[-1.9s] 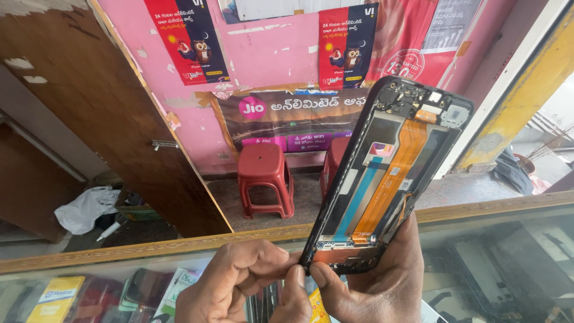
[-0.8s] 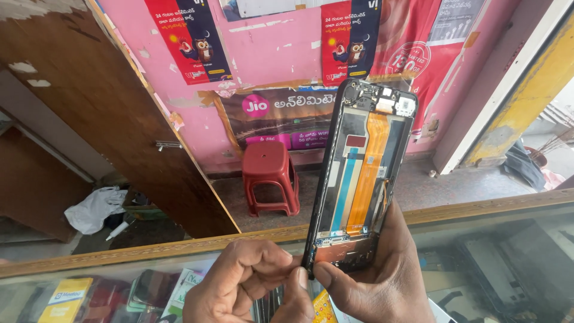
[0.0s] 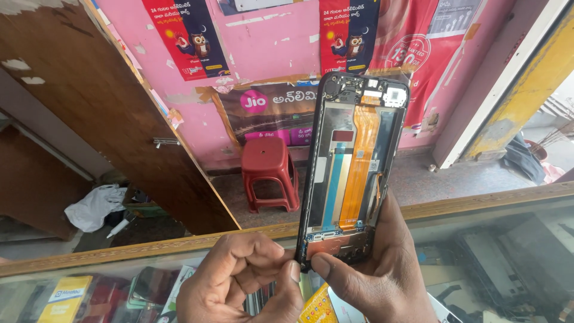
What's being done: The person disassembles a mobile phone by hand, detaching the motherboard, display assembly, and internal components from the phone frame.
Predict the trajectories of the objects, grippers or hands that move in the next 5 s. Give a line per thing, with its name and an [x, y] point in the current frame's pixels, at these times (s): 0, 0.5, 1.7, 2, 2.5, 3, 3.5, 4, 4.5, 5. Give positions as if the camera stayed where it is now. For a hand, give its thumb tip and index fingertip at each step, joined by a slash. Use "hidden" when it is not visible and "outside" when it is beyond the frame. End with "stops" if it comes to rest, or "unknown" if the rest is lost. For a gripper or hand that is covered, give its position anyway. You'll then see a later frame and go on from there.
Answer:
opened black smartphone with orange flex cable: [352, 174] [351, 177] [353, 176] [356, 177] [360, 180] [361, 176] [352, 173] [356, 174] [365, 180] [361, 187]
left hand: [294, 270]/[277, 254] [298, 278]/[275, 252] [296, 280]/[273, 253] [296, 283]/[274, 254] [303, 281]/[279, 253] [306, 280]/[281, 256] [309, 284]/[287, 259] [298, 275]/[278, 260] [301, 284]/[277, 261] [299, 279]/[280, 243]
right hand: [319, 262]/[342, 178] [317, 266]/[343, 177] [312, 267]/[348, 175] [312, 267]/[351, 175] [312, 262]/[343, 173] [313, 258]/[347, 167] [315, 259]/[336, 176] [320, 268]/[341, 171] [313, 270]/[349, 173] [308, 273]/[345, 187]

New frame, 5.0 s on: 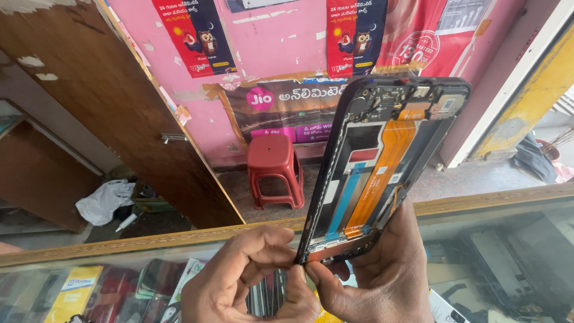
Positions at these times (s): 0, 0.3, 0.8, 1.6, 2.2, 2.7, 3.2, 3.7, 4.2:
opened black smartphone with orange flex cable: [370, 184] [367, 184] [358, 180] [365, 179] [359, 175] [363, 175] [370, 192] [375, 205] [366, 201]
left hand: [305, 274]/[286, 238] [298, 273]/[298, 249] [303, 273]/[302, 245] [309, 270]/[310, 241] [320, 272]/[314, 244] [309, 273]/[314, 242] [306, 279]/[308, 251] [306, 278]/[305, 255] [304, 276]/[293, 263]
right hand: [314, 269]/[353, 184] [313, 263]/[353, 183] [319, 271]/[347, 179] [321, 270]/[355, 173] [324, 260]/[347, 172] [325, 261]/[354, 174] [318, 270]/[355, 192] [315, 274]/[360, 190] [312, 270]/[356, 185]

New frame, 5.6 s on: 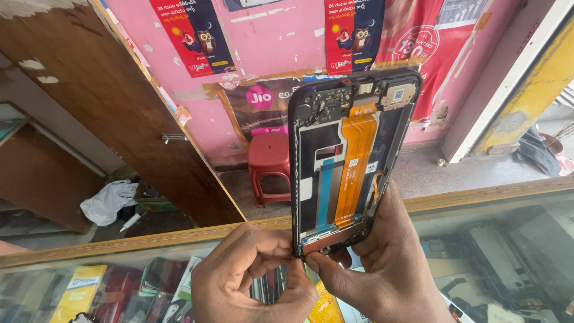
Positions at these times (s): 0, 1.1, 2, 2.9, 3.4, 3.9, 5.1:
opened black smartphone with orange flex cable: [348, 173] [327, 305] [324, 266] [316, 263] [317, 263] [318, 264] [295, 262]
left hand: [300, 271]/[298, 247] [348, 285]/[336, 209] [309, 231]/[301, 205] [307, 236]/[293, 224] [307, 237]/[296, 228] [316, 240]/[303, 229] [307, 262]/[293, 250]
right hand: [312, 263]/[338, 177] [335, 240]/[329, 242] [327, 247]/[315, 233] [320, 256]/[315, 236] [321, 256]/[315, 236] [326, 262]/[317, 238] [317, 265]/[309, 246]

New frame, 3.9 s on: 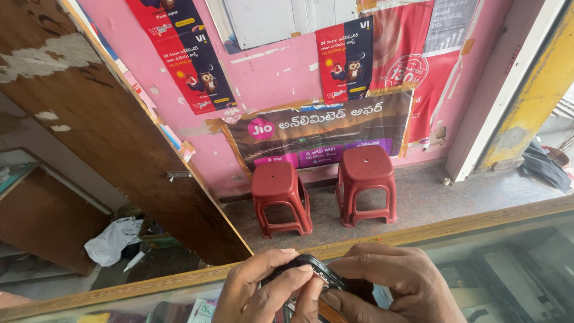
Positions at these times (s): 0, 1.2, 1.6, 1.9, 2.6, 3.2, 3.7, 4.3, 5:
opened black smartphone with orange flex cable: [325, 303] [301, 302] [314, 304] [314, 306] [295, 302] [307, 315] [310, 314] [300, 321] outside
left hand: [321, 276]/[307, 267] [314, 301]/[298, 289] [325, 303]/[302, 293] [325, 299]/[300, 296] [311, 295]/[297, 291] [290, 275]/[281, 270] [302, 296]/[287, 283] outside/[290, 307] [283, 293]/[266, 259]
right hand: [332, 300]/[322, 274] [323, 305]/[314, 285] [327, 305]/[315, 287] [328, 307]/[314, 292] [320, 306]/[309, 283] [313, 301]/[299, 282] [319, 305]/[298, 292] [321, 316]/[297, 307] [314, 293]/[297, 283]

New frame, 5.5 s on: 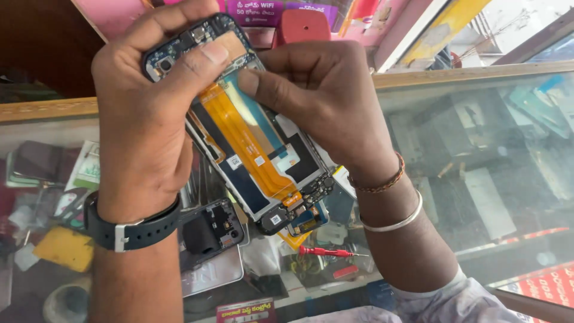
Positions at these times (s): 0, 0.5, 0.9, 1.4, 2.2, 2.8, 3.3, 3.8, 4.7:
opened black smartphone with orange flex cable: [244, 130] [304, 260] [303, 251] [299, 260] [291, 272] [291, 277] stops
left hand: [216, 55]/[213, 21] [288, 233]/[279, 202] [292, 233]/[289, 206] [287, 234]/[286, 221] [274, 231]/[277, 224] [271, 239]/[273, 225] [266, 239]/[270, 224] [266, 235]/[269, 220] [275, 242]/[257, 216]
right hand: [247, 81]/[246, 65] [321, 220]/[305, 208] [320, 222]/[309, 214] [316, 235]/[308, 222] [306, 236]/[297, 226] [307, 244]/[299, 230] [300, 244]/[296, 232] [300, 248]/[296, 232] [297, 255]/[296, 238]

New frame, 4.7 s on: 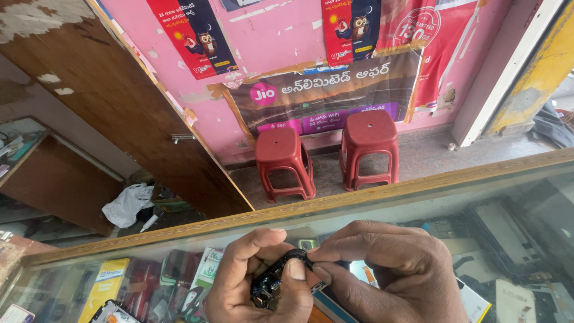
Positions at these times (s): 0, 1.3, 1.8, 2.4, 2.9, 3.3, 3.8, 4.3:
opened black smartphone with orange flex cable: [316, 305] [302, 301] [303, 304] [328, 308] [323, 312] [323, 320] [332, 318] [331, 299]
left hand: [300, 261]/[281, 233] [317, 281]/[292, 271] [321, 280]/[289, 273] [319, 264]/[282, 253] [320, 268]/[279, 254] [329, 272]/[288, 266] [334, 275]/[295, 271] [298, 251]/[272, 244]
right hand: [321, 279]/[318, 260] [330, 280]/[330, 271] [328, 278]/[327, 266] [332, 273]/[321, 258] [331, 273]/[323, 261] [334, 283]/[327, 268] [332, 281]/[328, 272] [311, 270]/[306, 265]

